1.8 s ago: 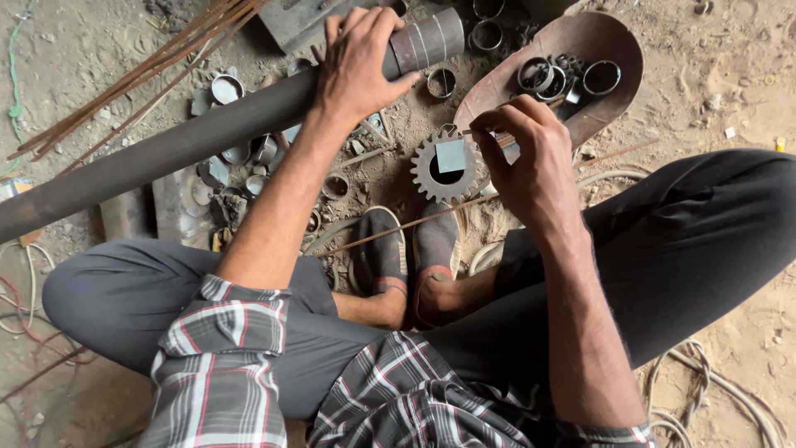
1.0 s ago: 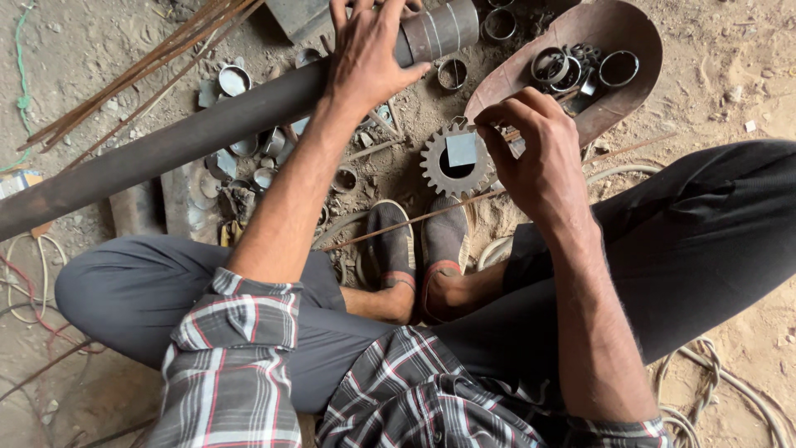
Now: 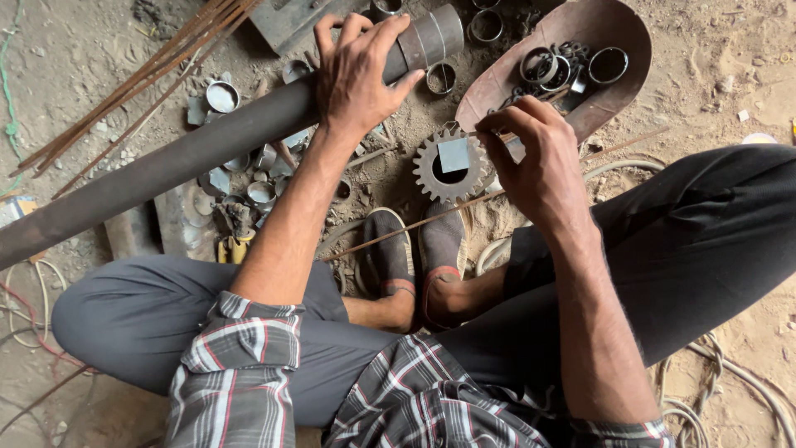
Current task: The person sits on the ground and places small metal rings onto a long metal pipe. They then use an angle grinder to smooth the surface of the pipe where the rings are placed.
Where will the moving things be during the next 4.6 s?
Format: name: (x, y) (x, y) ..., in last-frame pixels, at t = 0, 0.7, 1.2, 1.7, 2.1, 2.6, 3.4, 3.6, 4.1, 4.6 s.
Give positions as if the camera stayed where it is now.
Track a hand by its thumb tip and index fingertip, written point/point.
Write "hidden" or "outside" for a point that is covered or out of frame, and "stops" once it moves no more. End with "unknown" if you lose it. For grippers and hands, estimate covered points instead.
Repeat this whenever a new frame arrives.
long dark metal pipe: (216, 141) (220, 142) (231, 140) (236, 136) (241, 133) (243, 133) (248, 136) (249, 136) (255, 131) (235, 140)
thin white marking stick: (471, 134) (480, 132) (476, 131) (476, 129) (477, 127) (478, 125) (489, 125) (492, 122) (501, 113) hidden
left hand: (422, 74)/(402, 17) (414, 78)/(398, 29) (421, 75)/(404, 25) (425, 72)/(410, 19) (432, 66)/(417, 14) (437, 66)/(419, 13) (432, 68)/(418, 20) (435, 71)/(420, 22) (431, 71)/(419, 21) (424, 73)/(408, 22)
right hand: (483, 137)/(485, 127) (490, 135)/(493, 124) (482, 134)/(485, 125) (484, 134)/(489, 125) (485, 131)/(489, 122) (485, 130)/(488, 123) (497, 126)/(504, 122) (499, 123)/(505, 118) (510, 115)/(510, 108) (441, 13)/(449, 8)

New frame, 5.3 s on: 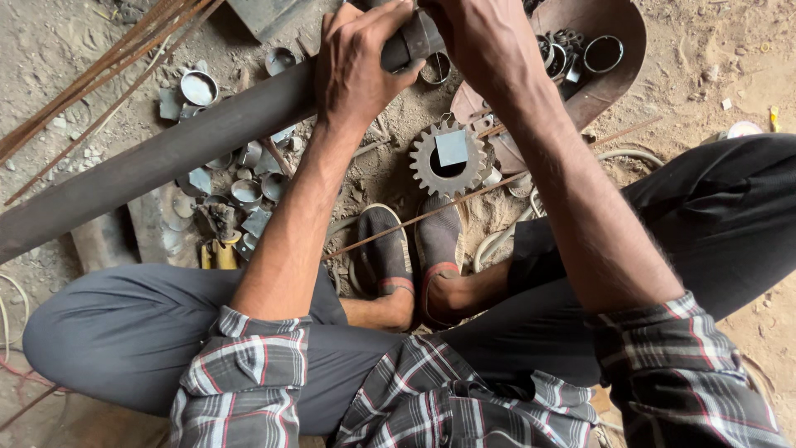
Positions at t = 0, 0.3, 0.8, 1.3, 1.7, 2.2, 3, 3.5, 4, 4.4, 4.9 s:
long dark metal pipe: (205, 136) (214, 137) (225, 130) (218, 128) (219, 132) (207, 145) (207, 144) (210, 147) (198, 163) (201, 163) (205, 170)
thin white marking stick: hidden hidden (450, 48) (454, 66) (457, 81) hidden hidden (422, 79) (442, 57) (423, 63) (417, 40)
left hand: (422, 61)/(405, 8) (421, 58)/(409, 5) (424, 59)/(412, 1) (423, 64)/(412, 1) (429, 63)/(415, 4) (429, 61)/(408, 9) (431, 63)/(406, 8) (423, 64)/(403, 5) (313, 166)/(292, 83) (284, 159)/(256, 98) (295, 157)/(259, 102)
right hand: (432, 10)/outside (438, 33)/(435, 35) (462, 49)/(466, 39) (449, 58)/(438, 3) (470, 82)/(470, 75) (442, 3)/outside (436, 26)/(438, 28) (434, 92)/(431, 79) (455, 66)/(454, 55) (428, 59)/(457, 2) (428, 40)/(421, 34)

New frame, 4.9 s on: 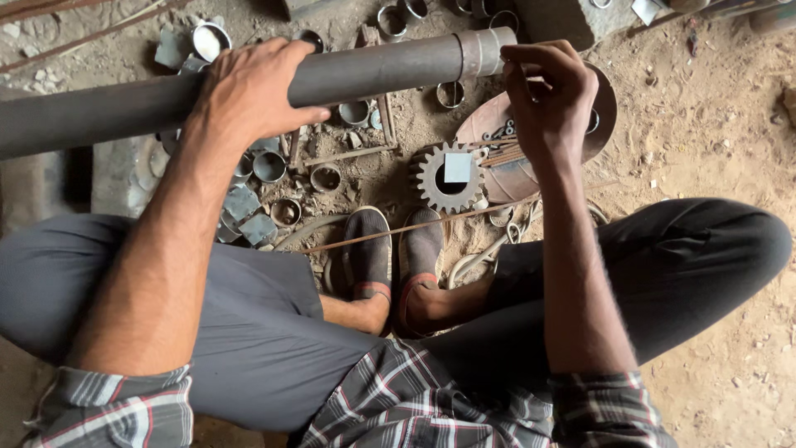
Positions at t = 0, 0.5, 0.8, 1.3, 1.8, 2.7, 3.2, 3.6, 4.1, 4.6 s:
thin white marking stick: (500, 55) (463, 39) hidden hidden hidden hidden hidden hidden hidden hidden
left hand: (321, 120)/(302, 52) (324, 112)/(302, 61) (328, 103)/(304, 53) (321, 91)/(303, 10) (329, 99)/(306, 27) (334, 96)/(322, 33) (336, 98)/(320, 35) (337, 100)/(328, 36) (342, 98)/(333, 39) (353, 97)/(334, 42)
right hand: (509, 58)/(507, 51) (472, 46)/(473, 38) (470, 35)/(472, 35) (468, 32)/(471, 32) (470, 26)/(476, 20) (470, 24)/(469, 22) (463, 26)/(464, 23) (458, 32)/(462, 27) (461, 29)/(461, 22) (471, 22)/(468, 18)

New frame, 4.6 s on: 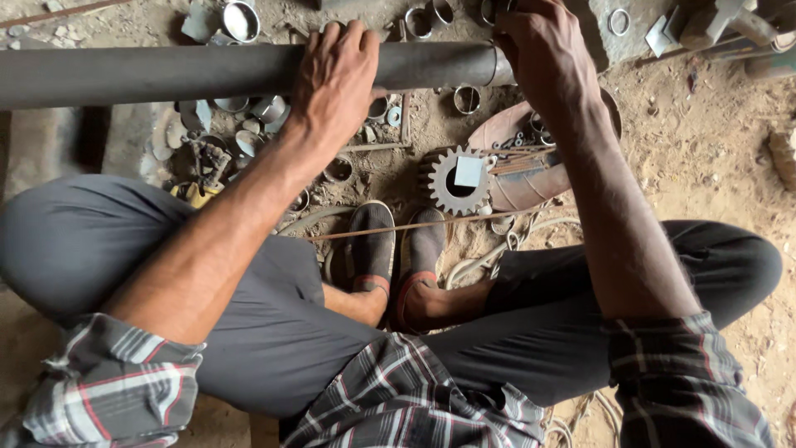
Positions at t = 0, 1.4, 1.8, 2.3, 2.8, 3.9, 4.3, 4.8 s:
long dark metal pipe: (239, 72) (244, 83) (247, 73) (254, 57) (265, 49) (265, 52) (271, 54) (266, 62)
rusty metal ring sleeve: (500, 65) (503, 79) (493, 63) (488, 63) (431, 53) (449, 65) stops
thin white marking stick: hidden hidden (559, 107) (576, 139) (546, 150) hidden hidden hidden
left hand: (376, 92)/(365, 37) (369, 106)/(373, 48) (388, 107)/(369, 41) (488, 92)/(489, 45) (443, 78)/(437, 28) (244, 77)/(250, 28) (254, 88)/(257, 13) (255, 98)/(259, 35)
right hand: (499, 32)/(496, 29) (504, 34)/(505, 30) (576, 103)/(573, 114) (580, 148)/(579, 158) (561, 150)/(563, 151) (527, 142)/(527, 163) (533, 143)/(537, 166) (509, 154)/(520, 162)

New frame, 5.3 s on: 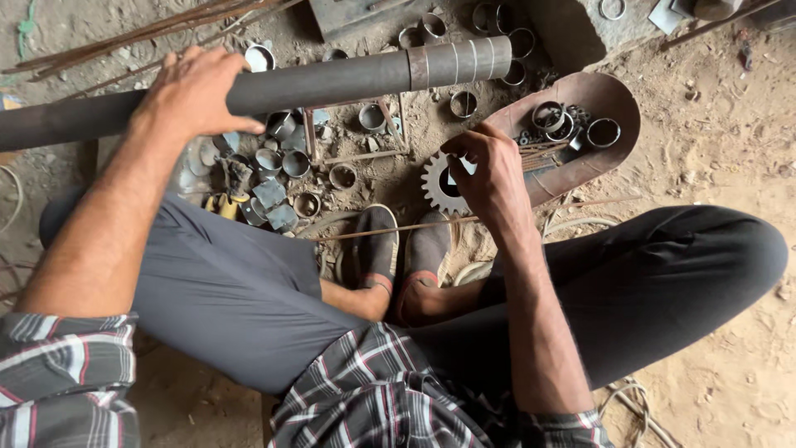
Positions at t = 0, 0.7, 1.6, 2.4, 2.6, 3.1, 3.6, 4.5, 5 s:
long dark metal pipe: (249, 93) (256, 89) (288, 78) (303, 78) (309, 76) (304, 79) (277, 89) (247, 111) (260, 101)
rusty metal ring sleeve: (418, 68) (419, 61) (459, 57) (459, 59) (461, 59) (459, 58) stops
thin white marking stick: hidden hidden hidden hidden hidden hidden (467, 113) (462, 76) (450, 27)
left hand: (257, 133)/(240, 61) (434, 84)/(423, 37) (463, 79)/(466, 15) (464, 78)/(463, 26) (465, 75)/(466, 24) (468, 78)/(460, 18) (380, 127)/(387, 58) (429, 96)/(408, 18) (455, 73)/(435, 33)
right hand: (448, 159)/(447, 147) (452, 168)/(464, 162) (456, 149)/(467, 144) (463, 149)/(479, 147) (465, 149)/(479, 145) (464, 150)/(476, 149) (479, 123)/(472, 109) (469, 84)/(473, 83) (461, 25)/(459, 21)

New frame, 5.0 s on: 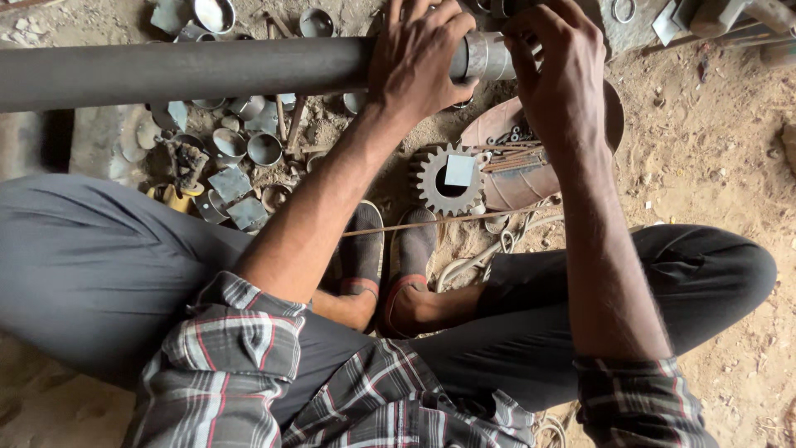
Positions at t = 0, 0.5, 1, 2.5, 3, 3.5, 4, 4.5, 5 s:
long dark metal pipe: (236, 68) (229, 72) (229, 75) (221, 69) (218, 71) (216, 71) (223, 67) stops
thin white marking stick: (500, 37) hidden hidden hidden (543, 129) (500, 70) (487, 19) hidden hidden
left hand: (473, 79)/(463, 31) (477, 79)/(461, 19) (480, 81)/outside (456, 87)/outside (419, 81)/(413, 22) (454, 84)/(447, 1) (456, 72)/(448, 32) (461, 74)/(452, 27) (468, 84)/outside
right hand: (512, 38)/(512, 33) (478, 23)/(475, 4) (474, 31)/(472, 11) (521, 69)/(527, 73) (557, 125)/(560, 129) (511, 68)/(516, 71) (497, 15)/(497, 15) (474, 18)/(470, 14) (467, 17)/(464, 6)

